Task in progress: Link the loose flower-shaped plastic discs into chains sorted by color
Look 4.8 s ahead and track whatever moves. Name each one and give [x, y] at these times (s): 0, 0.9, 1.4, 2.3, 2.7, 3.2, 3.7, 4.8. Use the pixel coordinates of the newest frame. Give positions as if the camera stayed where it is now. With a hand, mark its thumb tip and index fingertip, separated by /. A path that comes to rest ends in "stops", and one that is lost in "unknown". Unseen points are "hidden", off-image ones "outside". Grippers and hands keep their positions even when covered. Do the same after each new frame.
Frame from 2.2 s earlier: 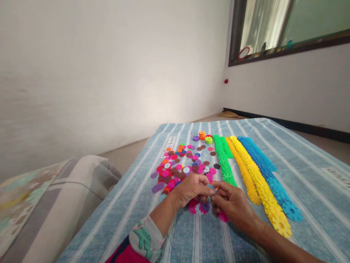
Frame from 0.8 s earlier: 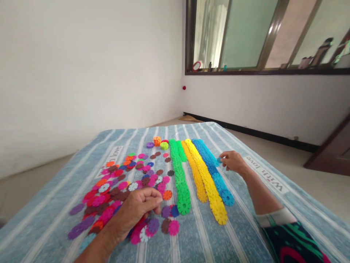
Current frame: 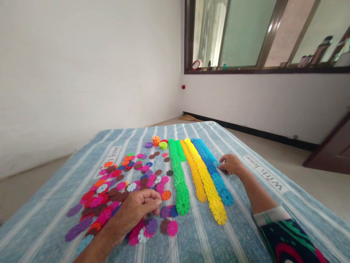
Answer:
left hand: [163, 200]/[161, 205] [143, 200]/[149, 194] [132, 193]/[134, 192] [153, 201]/[154, 191] [156, 200]/[159, 188] [157, 201]/[162, 190] [159, 201]/[159, 189] [115, 199]/[124, 192]
right hand: [216, 163]/[219, 165] [182, 190]/[182, 192] outside outside outside outside outside outside

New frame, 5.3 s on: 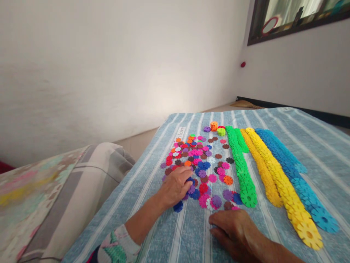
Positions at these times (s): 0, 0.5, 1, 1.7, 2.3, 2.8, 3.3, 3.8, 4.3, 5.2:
light blue flower disc: hidden hidden hidden [214, 190] [264, 152] [298, 164] hidden hidden hidden hidden
light blue flower disc: [172, 188] [172, 188] [172, 188] [172, 188] [172, 188] [172, 188] [172, 188] [172, 188] [172, 188] [176, 194]
left hand: [191, 183]/[196, 178] [203, 190]/[204, 188] [209, 194]/[209, 188] [215, 188]/[214, 187] [209, 176]/[210, 178] [206, 173]/[209, 171] [194, 166]/[196, 165] [177, 188]/[179, 188] [174, 176]/[179, 176] [178, 197]/[173, 196]
right hand: [215, 230]/[221, 238] [215, 231]/[218, 237] [215, 229]/[219, 237] [221, 199]/[218, 202] [271, 153]/[266, 158] [304, 163]/[299, 167] [282, 156]/[277, 158] [222, 207]/[227, 217] [223, 210]/[227, 218] [219, 212]/[224, 222]

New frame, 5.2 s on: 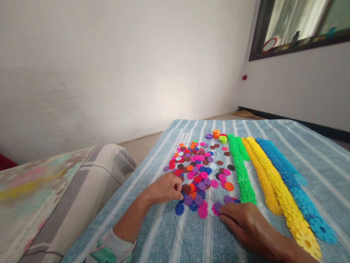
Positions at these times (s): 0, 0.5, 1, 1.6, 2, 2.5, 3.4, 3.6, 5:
light blue flower disc: [179, 196] [231, 195] [300, 172] [300, 177] hidden hidden hidden hidden hidden
pale blue-white flower disc: [178, 158] [178, 158] [178, 158] [178, 158] [178, 158] [178, 158] [178, 158] [177, 159] [226, 157]
left hand: [181, 199]/[176, 198] [232, 193]/[226, 194] [214, 172]/[211, 178] [216, 176]/[212, 183] [206, 166]/[203, 172] [172, 156]/[174, 157] [171, 159]/[175, 158] [171, 159]/[175, 157] [182, 161]/[184, 162]
right hand: [220, 216]/[225, 227] [227, 199]/[225, 205] [309, 165]/[303, 170] [307, 176]/[298, 178] [300, 166]/[294, 164] [228, 193]/[229, 199] [178, 166]/[180, 166] [178, 162]/[179, 161] [230, 154]/[231, 161]

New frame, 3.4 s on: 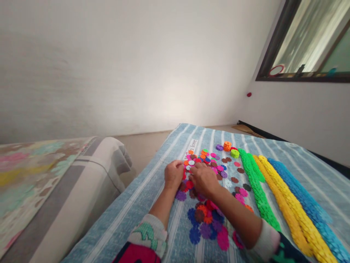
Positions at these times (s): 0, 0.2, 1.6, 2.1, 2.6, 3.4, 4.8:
pale blue-white flower disc: [189, 168] [188, 167] [253, 175] [329, 207] [327, 211] [331, 216] hidden
pale blue-white flower disc: [229, 178] [229, 178] [229, 178] [229, 178] [229, 178] [229, 178] [324, 205]
left hand: [182, 166]/[185, 164] [182, 166]/[185, 163] [194, 170]/[195, 171] unknown
right hand: [190, 175]/[192, 175] [189, 170]/[189, 170] [255, 172]/[254, 180] [330, 199]/[331, 208] [325, 205]/[323, 210] [238, 181]/[237, 184] [330, 201]/[327, 203]

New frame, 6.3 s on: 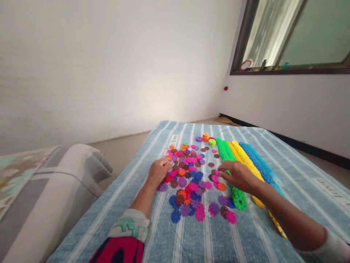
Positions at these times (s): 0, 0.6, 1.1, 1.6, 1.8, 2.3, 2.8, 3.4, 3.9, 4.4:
pale blue-white flower disc: hidden [198, 172] [262, 167] [284, 182] [282, 181] stops
left hand: [173, 162]/[174, 167] [197, 166]/[199, 172] [207, 179]/[205, 180] [204, 179]/[202, 180] [203, 178]/[202, 180] [193, 175]/[193, 173] [190, 177]/[190, 174] [200, 183]/[199, 176] [202, 185]/[203, 178] [204, 189]/[206, 186]
right hand: [220, 174]/[218, 175] [201, 171]/[202, 177] [265, 166]/[267, 171] [274, 176]/[280, 180] [277, 174]/[280, 176] [223, 195]/[229, 206] [213, 231]/[216, 242] [200, 225]/[207, 228] [202, 224]/[205, 226] [208, 224]/[208, 230]

